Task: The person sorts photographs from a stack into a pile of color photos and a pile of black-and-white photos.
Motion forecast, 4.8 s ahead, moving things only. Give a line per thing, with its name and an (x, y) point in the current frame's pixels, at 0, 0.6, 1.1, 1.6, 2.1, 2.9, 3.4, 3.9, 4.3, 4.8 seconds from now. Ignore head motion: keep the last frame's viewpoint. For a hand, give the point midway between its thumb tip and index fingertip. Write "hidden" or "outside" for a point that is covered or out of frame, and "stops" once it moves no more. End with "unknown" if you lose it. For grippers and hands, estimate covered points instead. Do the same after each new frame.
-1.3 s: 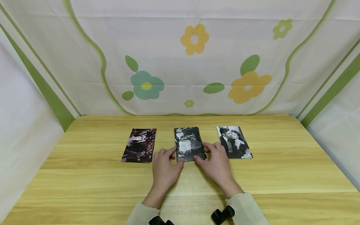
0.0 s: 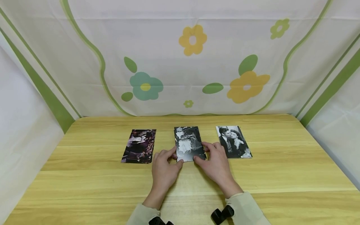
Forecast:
black-and-white photo with a bright white patch: (189, 144) (189, 142) (187, 140) (188, 138) (208, 136) (232, 136) (233, 142) stops
left hand: (179, 155) (179, 153) (173, 148) (174, 147) (196, 142) (223, 141) (224, 146) (225, 149) (218, 147) (190, 151)
right hand: (199, 151) (199, 148) (198, 144) (199, 143) (221, 137) (247, 137) (246, 145) (246, 143) (235, 137) (213, 144)

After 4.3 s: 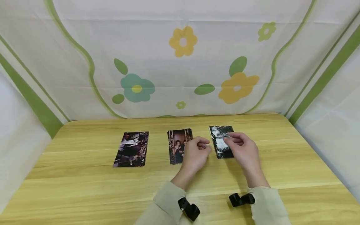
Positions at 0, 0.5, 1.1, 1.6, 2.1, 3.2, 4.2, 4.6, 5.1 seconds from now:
left hand: (211, 147) (183, 153) (171, 158) (171, 158) (172, 157) (174, 157) stops
right hand: (227, 137) (206, 145) (199, 149) (197, 152) (194, 153) stops

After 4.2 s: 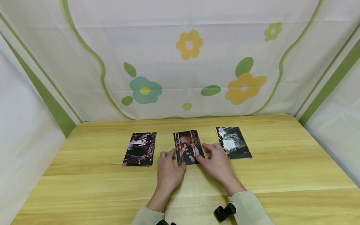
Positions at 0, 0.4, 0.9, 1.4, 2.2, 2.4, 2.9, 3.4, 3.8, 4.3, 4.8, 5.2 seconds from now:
left hand: (180, 157) (180, 158) (181, 158) (177, 156) (179, 159) (179, 159) (179, 160) (178, 157) (176, 154) (173, 153) (174, 152) (173, 147)
right hand: (200, 151) (198, 152) (199, 152) (197, 153) (197, 154) (196, 154) (196, 153) (197, 153) (198, 153) (198, 152) (198, 148) (200, 142)

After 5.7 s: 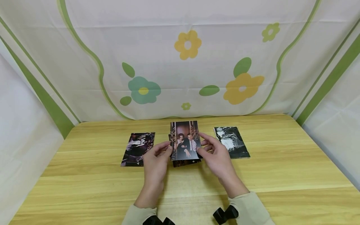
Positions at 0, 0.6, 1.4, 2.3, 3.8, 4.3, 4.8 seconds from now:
color photo of two seated people: (185, 140) (164, 142) (139, 148) stops
left hand: (170, 146) (148, 148) (122, 152) (147, 147) (174, 154) stops
right hand: (198, 141) (176, 145) (148, 152) (178, 148) (196, 153) stops

